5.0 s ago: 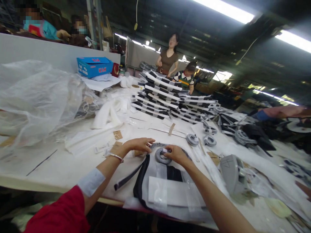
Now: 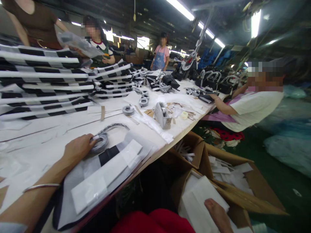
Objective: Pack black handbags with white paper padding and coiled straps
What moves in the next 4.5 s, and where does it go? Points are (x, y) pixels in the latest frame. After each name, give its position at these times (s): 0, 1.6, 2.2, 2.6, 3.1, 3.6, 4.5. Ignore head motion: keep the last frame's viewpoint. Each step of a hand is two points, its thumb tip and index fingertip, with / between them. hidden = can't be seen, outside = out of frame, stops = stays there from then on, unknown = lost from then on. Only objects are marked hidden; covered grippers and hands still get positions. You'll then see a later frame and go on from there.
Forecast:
coiled gray strap: (99, 142) (99, 144) (99, 143) (99, 144) (101, 144) (96, 145) (98, 149)
small white paper strip: hidden (132, 118) (139, 125) (135, 128) (101, 130) (94, 141) (93, 139)
left hand: (97, 138)/(93, 140) (94, 141)/(93, 141) (93, 141)/(92, 141) (93, 141)/(93, 141) (93, 142)/(92, 142) (92, 141)/(92, 141) (90, 143)/(94, 142)
right hand: (205, 200)/(207, 206) (138, 123)/(136, 121) (148, 124)/(142, 122) (141, 129)/(140, 131) (111, 125)/(111, 129) (101, 143)/(103, 147) (95, 143)/(96, 145)

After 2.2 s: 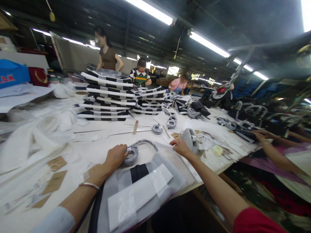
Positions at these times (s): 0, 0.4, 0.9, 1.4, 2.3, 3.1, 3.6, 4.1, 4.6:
small white paper strip: (166, 146) (162, 149) (142, 145) (132, 152) (128, 150) (126, 148) (125, 146) (129, 142) (127, 145)
right hand: (176, 148)/(170, 145) (168, 152)/(167, 153) (151, 143)/(149, 146) (137, 157)/(137, 161) (129, 153)/(128, 155) (131, 150)/(127, 151) (130, 148)/(127, 150) (129, 149)/(126, 149) (130, 152)/(128, 153)

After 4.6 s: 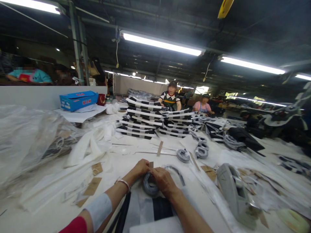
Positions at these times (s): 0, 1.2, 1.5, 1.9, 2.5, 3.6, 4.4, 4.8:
coiled gray strap: (151, 184) (153, 185) (153, 186) (154, 185) (155, 185) (156, 186) (154, 191) (150, 197)
small white paper strip: (151, 166) hidden hidden hidden hidden hidden hidden (150, 193)
left hand: (150, 171)/(149, 171) (150, 175)/(154, 174) (149, 177)/(154, 174) (151, 180)/(153, 174) (151, 178)/(152, 171) (152, 178)/(152, 177) (155, 189)/(155, 177) (152, 204)/(151, 193)
right hand: (153, 175)/(151, 175) (156, 175)/(154, 178) (155, 175)/(154, 178) (156, 174)/(154, 177) (154, 175)/(155, 175) (156, 176)/(155, 172) (154, 188)/(158, 187) (150, 200)/(153, 196)

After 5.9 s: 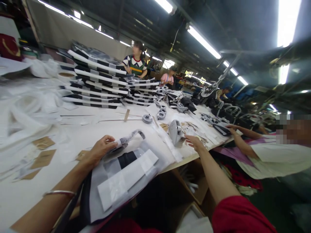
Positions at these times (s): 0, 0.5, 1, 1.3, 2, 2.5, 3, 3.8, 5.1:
coiled gray strap: (116, 149) (115, 149) (116, 147) (116, 147) (115, 148) (116, 147) (114, 141) stops
small white paper strip: (118, 143) (118, 144) (117, 144) (117, 143) (115, 144) (116, 143) (116, 134) (113, 138) (113, 138)
piece of clear tape: hidden (186, 140) (184, 153) (142, 143) (117, 143) (117, 142) hidden hidden hidden
left hand: (120, 142)/(114, 142) (119, 142)/(114, 142) (117, 145)/(113, 143) (116, 146)/(114, 143) (117, 145)/(114, 144) (117, 145)/(114, 144) (111, 136)/(106, 130) (99, 153)/(109, 139) (149, 164)/(152, 156)
right hand: (184, 135)/(185, 137) (186, 133)/(186, 138) (184, 147)/(186, 150) (142, 140)/(144, 139) (115, 144)/(121, 143) (120, 143)/(118, 141) (120, 136)/(119, 126) (160, 186)/(158, 191) (146, 177)/(144, 174)

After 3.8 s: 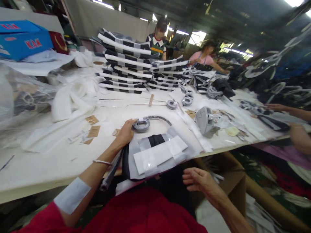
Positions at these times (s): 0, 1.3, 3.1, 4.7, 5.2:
black handbag wrapped in white padding: (155, 153) (154, 153) (228, 73) (132, 42) (121, 43)
coiled gray strap: (141, 125) (141, 125) (189, 77) hidden hidden
left hand: (130, 132)/(137, 121) (176, 149)/(179, 141) (153, 123)/(154, 124) unknown
right hand: (187, 170)/(184, 174) (175, 160)/(171, 157) (234, 83)/(231, 82) (139, 35)/(138, 41) unknown

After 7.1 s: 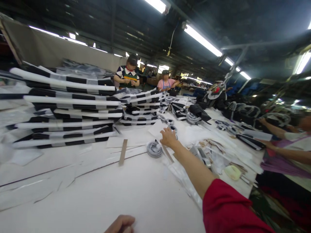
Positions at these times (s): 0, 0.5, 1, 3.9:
white paper sheet: (158, 132) (162, 132) (161, 131) outside
right hand: (162, 140)/(161, 133) (166, 137)/(165, 137) (171, 145)/(167, 142) unknown

